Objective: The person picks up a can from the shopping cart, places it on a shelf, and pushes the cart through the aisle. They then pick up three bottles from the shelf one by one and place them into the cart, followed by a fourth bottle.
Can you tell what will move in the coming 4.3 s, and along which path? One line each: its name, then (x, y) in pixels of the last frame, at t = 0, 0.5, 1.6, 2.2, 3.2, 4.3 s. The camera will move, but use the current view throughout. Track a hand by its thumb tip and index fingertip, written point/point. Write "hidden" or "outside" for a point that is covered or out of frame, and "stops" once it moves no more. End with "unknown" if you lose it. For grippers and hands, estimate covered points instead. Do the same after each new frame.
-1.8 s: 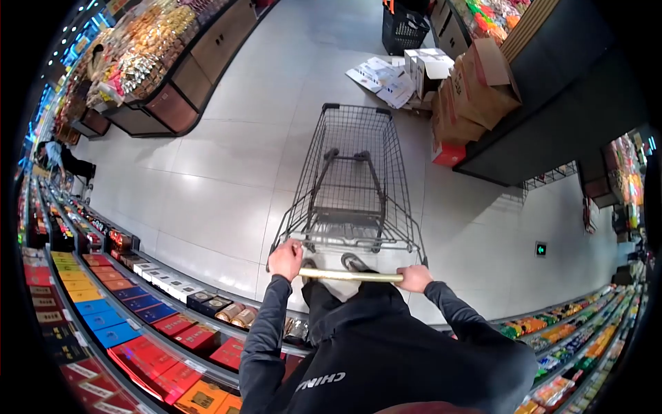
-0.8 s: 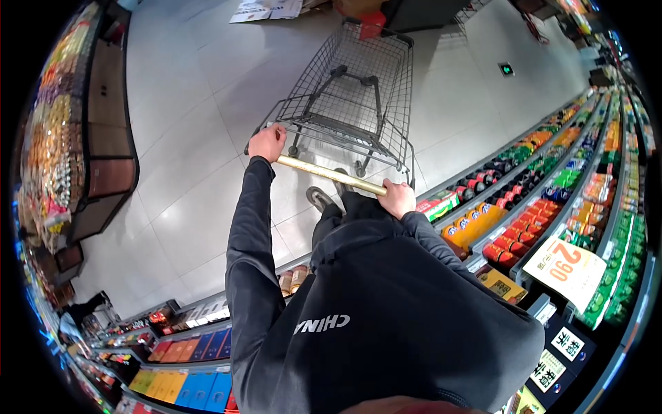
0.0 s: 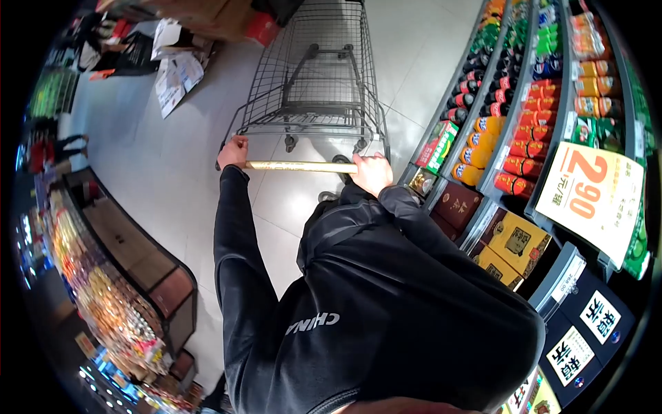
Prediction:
wire shopping cart: (313, 83) (337, 75) (403, 80) (409, 67) (418, 47) (424, 50)
left hand: (245, 141)/(244, 141) (258, 96)/(257, 95) (356, 103)/(346, 108) (378, 68)/(373, 75) (343, 16)/(342, 18) (281, 4)/(283, 8)
right hand: (356, 170)/(359, 165) (356, 151)/(363, 146) (444, 161)/(444, 156) (462, 138)/(464, 130) (397, 110)/(416, 124) (332, 53)/(333, 59)

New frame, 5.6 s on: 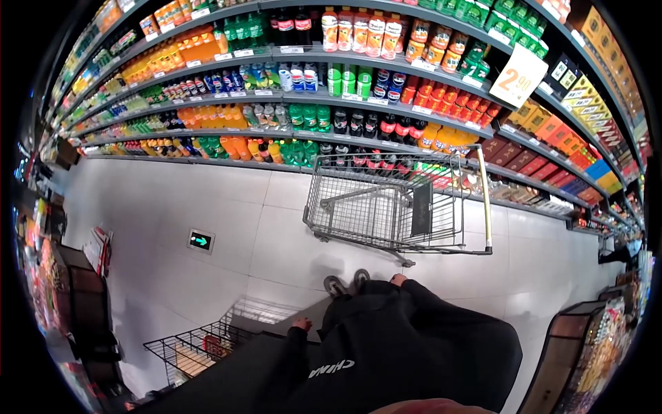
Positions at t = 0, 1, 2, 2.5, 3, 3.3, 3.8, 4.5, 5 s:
juice bottle with yellow cap: (391, 36) (391, 36) (391, 36) (392, 30) (391, 35) (405, 58) (385, 195) (390, 195) (391, 185)
left hand: (313, 325)/(312, 320) (331, 223)/(335, 226) (372, 129)/(375, 132) (391, 45)/(383, 39) (392, 45)/(387, 35) (405, 63)/(401, 49) (384, 197)/(381, 189) (392, 202)/(394, 194) (392, 187)/(392, 180)
right hand: (387, 281)/(389, 282) (386, 229)/(383, 234) (399, 144)/(393, 147) (390, 25)/(405, 18) (388, 27)/(397, 22) (402, 46)/(413, 40) (393, 180)/(397, 178) (397, 183)/(400, 181) (397, 178)/(398, 174)

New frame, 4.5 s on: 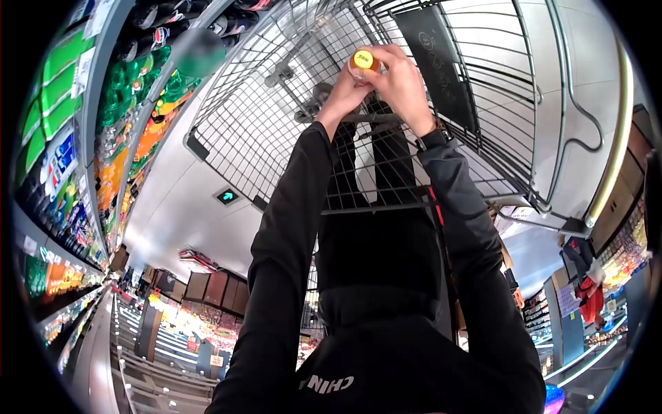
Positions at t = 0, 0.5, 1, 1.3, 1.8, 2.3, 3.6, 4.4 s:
juice bottle with yellow cap: (362, 65) (348, 28) (360, 13) stops
left hand: (376, 85)/(370, 59) (354, 35)/(342, 17) (350, 21)/(342, 10) (370, 45)/(350, 30) (324, 151)/(322, 145) (246, 141)/(249, 126) unknown
right hand: (362, 70)/(364, 53) (350, 34)/(347, 19) (364, 18)/outside (361, 21)/(367, 4) (379, 70)/(384, 61) (289, 124)/(286, 120) unknown

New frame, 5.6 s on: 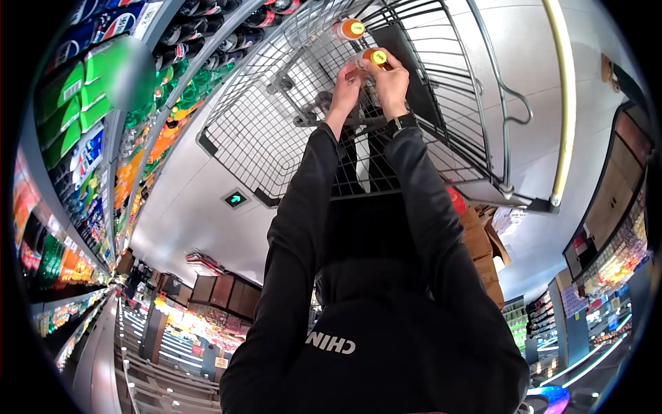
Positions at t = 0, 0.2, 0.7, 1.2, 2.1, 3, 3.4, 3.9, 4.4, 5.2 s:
juice bottle with yellow cap: (371, 58) (363, 52) (355, 47) (347, 55) stops
left hand: (362, 70)/(353, 62) (359, 63)/(350, 56) (357, 58)/(344, 48) (343, 91)/(334, 84) (328, 143)/(334, 139) (273, 169)/(283, 167) (293, 174)/(301, 167) (207, 155)/(216, 138) unknown
right hand: (364, 63)/(373, 53) (358, 56)/(368, 47) (354, 54)/(372, 46) (347, 70)/(362, 62) (357, 113)/(358, 116) (304, 175)/(307, 173) (342, 141)/(334, 140) unknown

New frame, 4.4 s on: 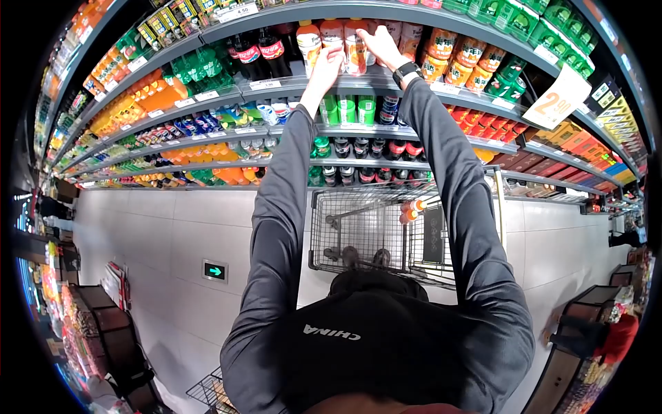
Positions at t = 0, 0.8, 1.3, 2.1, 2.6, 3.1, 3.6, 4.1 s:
juice bottle with yellow cap: (356, 48) (373, 46) (402, 179) (392, 252) (400, 238) (405, 230) (411, 227) (411, 229)
left hand: (342, 55)/(339, 47) (383, 69)/(373, 42) (411, 203)/(408, 185) (393, 263)/(389, 252) (403, 245)/(401, 233) (406, 231)/(404, 224) (396, 235)/(394, 234) (382, 249)/(383, 248)
right hand: (357, 32)/(372, 35) (375, 49)/(389, 34) (412, 173)/(419, 162) (402, 244)/(402, 242) (408, 232)/(412, 228) (415, 226)/(416, 220) (414, 229)/(415, 219) (433, 252)/(430, 250)

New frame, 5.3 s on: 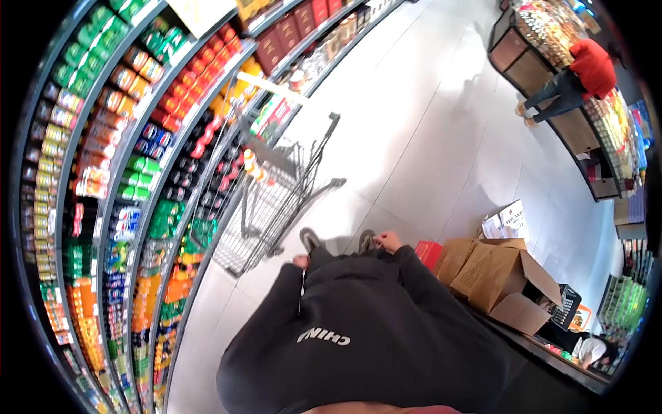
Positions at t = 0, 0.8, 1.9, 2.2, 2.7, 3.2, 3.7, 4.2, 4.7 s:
wire shopping cart: (264, 186) (264, 186) (264, 186) (264, 186) (264, 186) (257, 182) (260, 187) (260, 195) (253, 204)
left hand: (308, 255)/(308, 253) (360, 198)/(361, 200) (359, 167)/(359, 170) (364, 127)/(365, 129) (357, 71)/(355, 72) (267, 74)/(259, 76) (293, 106)/(302, 112) (300, 118)/(312, 117) (286, 137)/(295, 132)
right hand: (373, 237)/(376, 242) (420, 244)/(421, 246) (413, 119)/(414, 121) (412, 110)/(413, 110) (391, 105)/(394, 107) (303, 66)/(305, 71) (227, 86)/(227, 85) (231, 89)/(232, 86) (223, 102)/(225, 100)

